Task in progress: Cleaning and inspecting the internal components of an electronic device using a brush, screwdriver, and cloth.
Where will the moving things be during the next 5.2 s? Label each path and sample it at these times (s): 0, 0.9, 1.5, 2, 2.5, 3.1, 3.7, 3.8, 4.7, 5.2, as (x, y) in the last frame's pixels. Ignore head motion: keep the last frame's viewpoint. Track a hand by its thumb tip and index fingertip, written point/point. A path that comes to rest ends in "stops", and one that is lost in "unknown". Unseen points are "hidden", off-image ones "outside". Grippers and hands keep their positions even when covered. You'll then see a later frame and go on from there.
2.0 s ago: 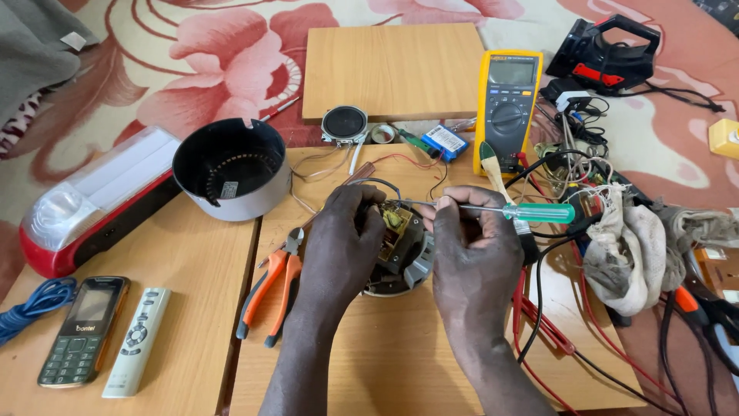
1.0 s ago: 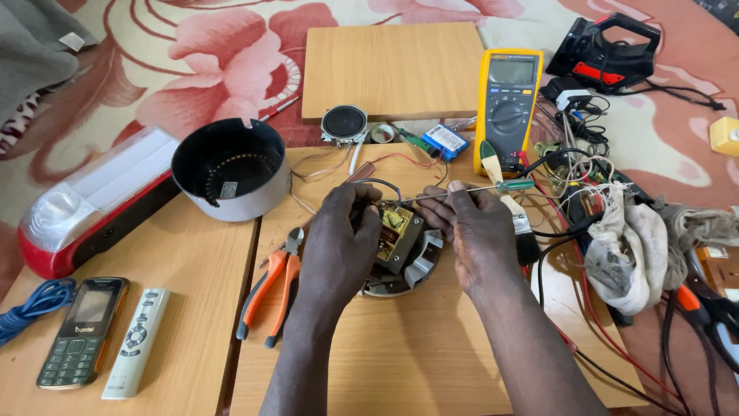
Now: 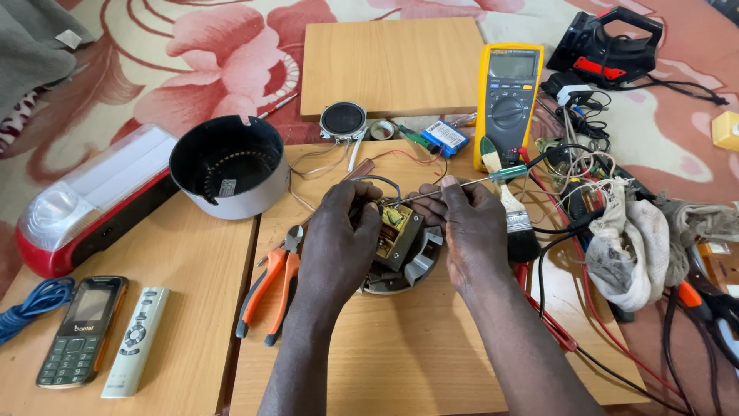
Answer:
green-handled screwdriver: (464, 185) (506, 164) (488, 189) (505, 157) (465, 206) (459, 223) (460, 212) (483, 192) (485, 186) (493, 183)
left hand: (367, 207)/(375, 191) (375, 211)/(386, 194) (371, 207)/(386, 195) (371, 206)/(381, 192) (371, 208)/(381, 197) (371, 206)/(380, 194) (369, 204)/(379, 195) (369, 206)/(379, 195) (371, 215)/(386, 206) (377, 208)/(394, 181)
right hand: (447, 177)/(444, 181) (477, 162)/(481, 160) (467, 176)/(467, 182) (458, 166)/(467, 157) (419, 195)/(427, 193) (414, 205)/(423, 206) (414, 202)/(421, 203) (435, 191)/(443, 189) (450, 176)/(451, 184) (471, 169)/(470, 178)

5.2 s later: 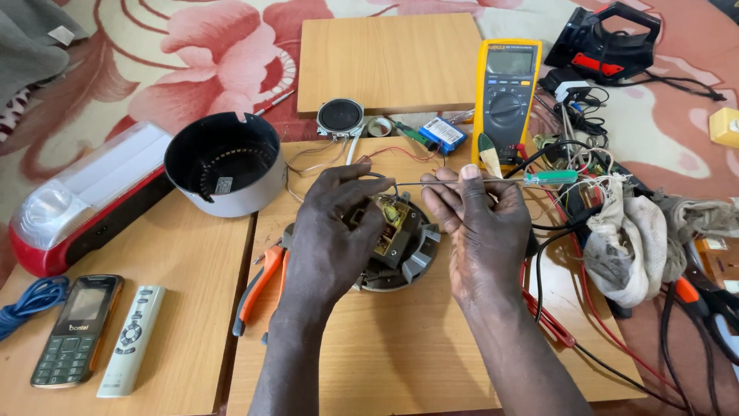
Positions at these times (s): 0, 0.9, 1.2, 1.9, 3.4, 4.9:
green-handled screwdriver: (491, 180) (501, 177) (478, 167) (391, 182) (430, 179) (462, 178)
left hand: (375, 206)/(392, 179) (364, 202)/(378, 171) (380, 213)/(375, 182) (395, 220)/(377, 190) (371, 218)/(389, 209) (387, 197)/(381, 193)
right hand: (469, 167)/(468, 176) (458, 163)/(464, 169) (461, 174)/(455, 176) (394, 191)/(392, 189) (427, 185)/(429, 185) (426, 182)/(427, 183)

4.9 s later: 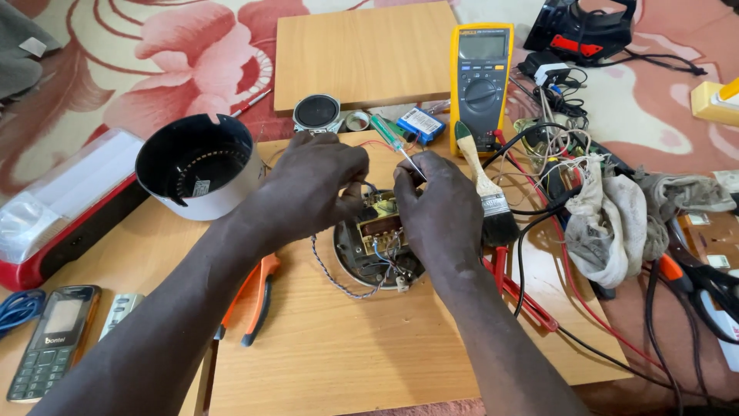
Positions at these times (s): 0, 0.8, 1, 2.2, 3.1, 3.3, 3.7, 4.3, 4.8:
green-handled screwdriver: (410, 161) (415, 158) (416, 158) (454, 143) (420, 178) stops
wooden paintbrush with green tip: (485, 185) (485, 185) (485, 185) (485, 185) (485, 185) (485, 185) (499, 154) (500, 176) (522, 149)
left hand: (361, 189)/(356, 185) (361, 201)/(363, 194) (363, 204)/(362, 198) (299, 206)/(314, 204) (345, 192)/(347, 222) (342, 198)/(346, 223) (351, 200)/(350, 214) (348, 200)/(346, 207) (348, 203)/(347, 205)
right hand: (400, 172)/(401, 172) (401, 173)/(402, 174) (402, 172)/(403, 173) (444, 158)/(441, 151) (448, 185)/(448, 175) (440, 187)/(439, 179) (462, 196)/(456, 185) (504, 181)/(506, 176) (498, 156)/(522, 162)

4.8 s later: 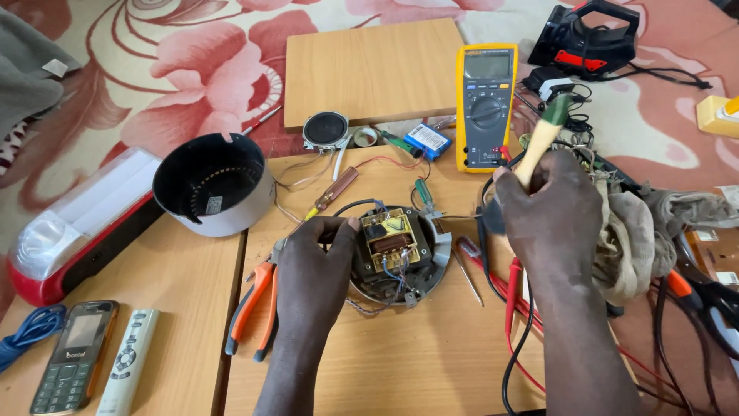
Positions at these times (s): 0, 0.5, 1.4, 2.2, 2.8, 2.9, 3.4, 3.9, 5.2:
round motor assembly: (393, 252) (393, 253) (387, 250) (395, 236) (401, 240) (400, 241) (396, 236) stops
wooden paintbrush with green tip: (525, 168) (478, 170) (494, 195) (518, 184) (522, 184) (525, 188) (433, 266) (415, 275) (488, 230)
left hand: (356, 221)/(354, 222) (388, 227)/(356, 216) (391, 288)/(368, 204) (387, 280)/(422, 245) (401, 246)/(400, 247) (386, 243)/(392, 246) (381, 233)/(387, 232) (379, 233)/(384, 237) (388, 260)/(400, 237)
right hand: (502, 174)/(525, 179) (434, 176)/(443, 164) (476, 178)/(474, 212) (497, 162)/(486, 188) (504, 158)/(487, 183) (510, 161)/(488, 188) (416, 242)/(412, 252) (395, 257)/(385, 265) (469, 209)/(462, 234)

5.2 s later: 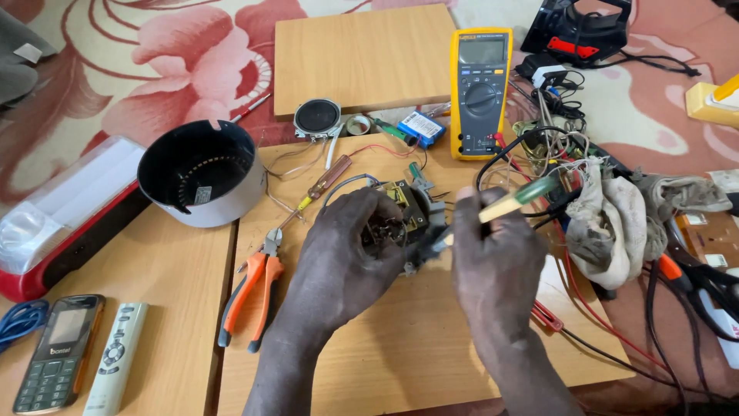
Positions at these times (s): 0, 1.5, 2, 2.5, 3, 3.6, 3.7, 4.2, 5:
wooden paintbrush with green tip: (487, 215) (464, 218) (473, 222) (524, 204) (479, 216) (494, 208) (513, 208) (441, 197) (319, 187)
left hand: (386, 248)/(397, 224) (375, 235)/(394, 214) (372, 232)/(390, 213) (373, 235)/(395, 213) (372, 238)/(392, 215) (396, 236)/(402, 218) (402, 220)/(401, 236) (396, 224)/(391, 162) (323, 176)/(335, 200)
right hand: (467, 195)/(460, 221) (445, 199)/(420, 227) (455, 197)/(428, 219) (509, 176)/(489, 182) (464, 195)/(444, 217) (464, 190)/(447, 222) (502, 183)/(472, 201) (403, 189)/(398, 194) (402, 221)/(418, 186)

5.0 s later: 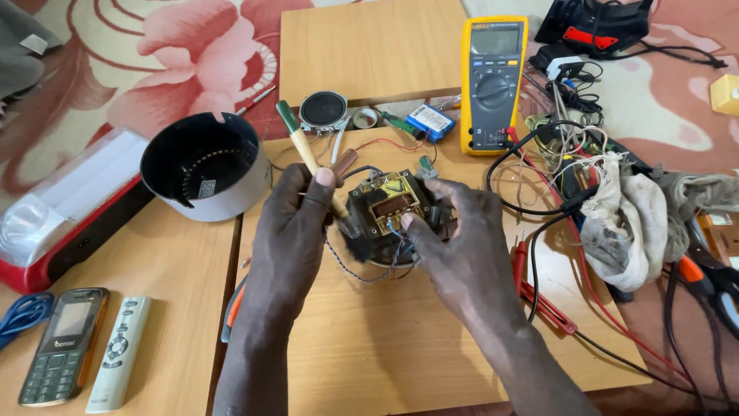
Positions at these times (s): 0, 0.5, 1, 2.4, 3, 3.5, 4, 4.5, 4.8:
wooden paintbrush with green tip: (322, 183) (320, 190) (335, 197) (325, 187) (339, 219) (249, 169) (256, 166) (333, 175) (340, 174)
left hand: (326, 171)/(339, 197) (337, 198)/(336, 185) (357, 201)/(357, 159) (358, 187)/(347, 194) (366, 213)/(370, 223) (244, 154)/(270, 165) (266, 160)/(279, 163) (363, 174)/(361, 183) (365, 180)/(359, 186)
right hand: (408, 219)/(425, 182) (408, 218)/(414, 189) (408, 217)/(412, 186) (408, 213)/(415, 186) (405, 212)/(413, 182) (355, 232)/(409, 176) (414, 246)/(394, 171) (391, 193)/(393, 172) (389, 190)/(392, 171)

